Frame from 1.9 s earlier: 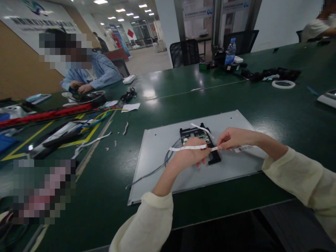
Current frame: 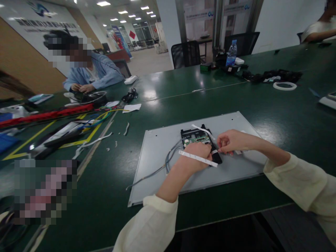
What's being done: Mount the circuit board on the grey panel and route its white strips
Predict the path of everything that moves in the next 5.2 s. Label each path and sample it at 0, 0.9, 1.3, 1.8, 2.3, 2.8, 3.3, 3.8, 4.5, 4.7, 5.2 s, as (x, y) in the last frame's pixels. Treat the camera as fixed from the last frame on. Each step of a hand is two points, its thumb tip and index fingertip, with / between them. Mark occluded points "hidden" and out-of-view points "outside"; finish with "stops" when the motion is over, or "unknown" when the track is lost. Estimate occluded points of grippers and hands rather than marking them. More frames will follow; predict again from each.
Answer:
long white tape strip: (198, 158) (194, 156) (194, 155) (190, 154) (189, 154) (187, 152) (177, 144) (174, 148) (168, 155) (165, 155) (165, 160)
short white tape strip: (215, 152) (215, 153) (220, 152) (221, 153) (215, 160) (209, 168) stops
left hand: (209, 155)/(206, 155) (205, 157)/(201, 162) (204, 158)/(201, 161) (207, 160)/(205, 159) (204, 162)/(203, 163) (203, 159)/(202, 159) (166, 170)/(163, 161) (173, 173)/(168, 162) (166, 171)/(171, 161) (164, 171)/(165, 159) (163, 171)/(163, 157)
right hand: (220, 153)/(221, 150) (225, 152)/(228, 149) (223, 149)/(226, 147) (215, 166)/(202, 163) (210, 169)/(205, 167) (214, 151)/(206, 150) (191, 147)/(186, 143) (181, 157)/(180, 157) (176, 164)/(174, 162) (174, 165)/(171, 163) (173, 169)/(172, 168)

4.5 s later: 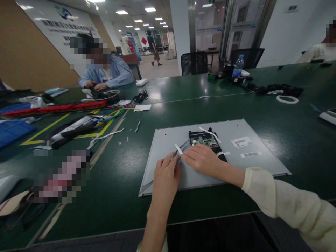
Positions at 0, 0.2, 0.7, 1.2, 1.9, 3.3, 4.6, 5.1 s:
long white tape strip: (179, 150) (178, 149) (176, 154) (178, 139) (175, 153) (173, 155) (177, 158) (180, 159)
left hand: (176, 165)/(180, 156) (174, 165)/(176, 154) (174, 164)/(175, 152) (175, 166)/(173, 151) (174, 166)/(173, 151) (175, 168)/(180, 153) (176, 162)/(175, 150) (176, 157)/(175, 153)
right hand: (186, 158)/(184, 158) (186, 158)/(182, 157) (184, 163)/(182, 162) (189, 148)/(183, 146) (183, 157)/(181, 156) (183, 165)/(185, 166) (184, 177)/(184, 173) (191, 196)/(187, 180)

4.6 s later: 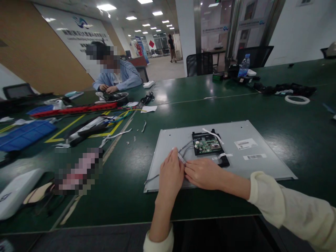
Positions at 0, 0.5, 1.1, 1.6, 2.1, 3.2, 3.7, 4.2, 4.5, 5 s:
grey metal panel: (212, 152) (212, 152) (211, 149) (214, 144) (256, 133) (282, 127) stops
long white tape strip: (181, 158) (184, 159) (257, 108) stops
left hand: (179, 162)/(178, 150) (179, 157)/(179, 153) (189, 134)/(187, 128) (184, 131)/(180, 122) (192, 136)/(188, 126) (197, 143)/(195, 135) (198, 142)/(196, 134) stops
right hand: (186, 177)/(186, 173) (192, 195)/(189, 180) (189, 191)/(180, 185) (188, 171)/(178, 165) (213, 127)/(210, 123) (275, 97)/(269, 95) (315, 109)/(312, 107) (307, 113)/(307, 113) (310, 115)/(310, 117) (317, 118)/(313, 116)

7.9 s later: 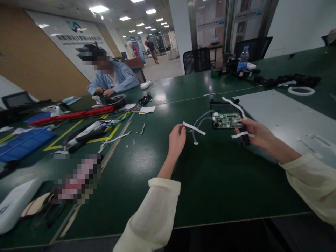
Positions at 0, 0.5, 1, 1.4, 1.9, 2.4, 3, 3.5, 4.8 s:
circuit board in black frame with cables: (227, 118) (222, 123) (222, 121) (223, 120) (223, 120) (224, 120) (221, 122) (214, 136) (208, 145)
long white tape strip: (194, 128) (191, 134) (196, 132) (194, 132) (193, 130) (195, 132) (190, 132) (189, 155) (184, 165)
short white tape strip: (243, 134) (237, 139) (236, 138) (237, 138) (236, 138) (237, 138) (236, 140) (234, 147) (229, 155)
left hand: (184, 128)/(186, 126) (177, 122)/(179, 124) (191, 126)/(192, 126) (195, 133)/(191, 126) (197, 133)/(199, 133) (199, 134)/(199, 132) (193, 129)/(195, 132) (188, 124)/(190, 125) (194, 137)/(195, 134)
right hand: (238, 124)/(239, 115) (234, 127)/(234, 121) (235, 126)/(236, 121) (235, 127)/(236, 121) (235, 127)/(235, 121) (235, 127)/(236, 121) (234, 129)/(233, 122) (227, 135)/(223, 129) (254, 120)/(260, 115)

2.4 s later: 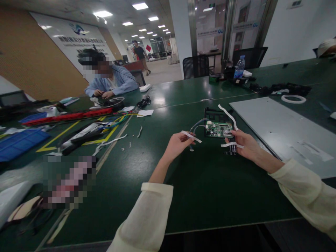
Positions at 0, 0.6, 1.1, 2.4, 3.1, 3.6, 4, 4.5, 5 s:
grey metal panel: (286, 131) (286, 131) (286, 131) (284, 131) (253, 133) (240, 140) (236, 144) (226, 161) (222, 166)
circuit board in black frame with cables: (219, 126) (217, 128) (210, 142) (204, 150) (195, 138) (189, 132) (191, 132) (203, 139) (208, 148)
long white tape strip: (192, 137) (187, 137) (185, 160) (180, 170) (175, 164) (170, 161) (171, 161) (181, 162) (184, 169)
short white tape strip: (232, 144) (231, 146) (229, 152) (224, 161) (219, 145) (210, 138) (212, 140) (222, 149) (224, 162)
left hand: (195, 139)/(196, 137) (190, 134)/(192, 137) (184, 130)/(187, 130) (191, 142)/(191, 139) (182, 133)/(182, 130) (173, 130)/(173, 126) (176, 130)/(177, 126) (190, 132)/(189, 129) (197, 141)/(199, 139)
right hand: (230, 133)/(231, 127) (229, 135)/(229, 128) (223, 141)/(219, 135) (249, 126)/(255, 121) (226, 143)/(227, 131) (218, 159)/(209, 146) (220, 168)/(208, 155) (227, 201)/(206, 186) (255, 217)/(229, 212)

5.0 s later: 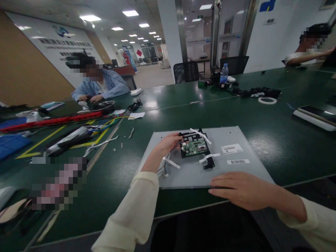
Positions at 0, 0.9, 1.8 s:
left hand: (184, 139)/(186, 137) (152, 146)/(152, 145) (150, 187)/(147, 176)
right hand: (229, 195)/(209, 193) (238, 153)/(234, 142) (234, 150)/(228, 139)

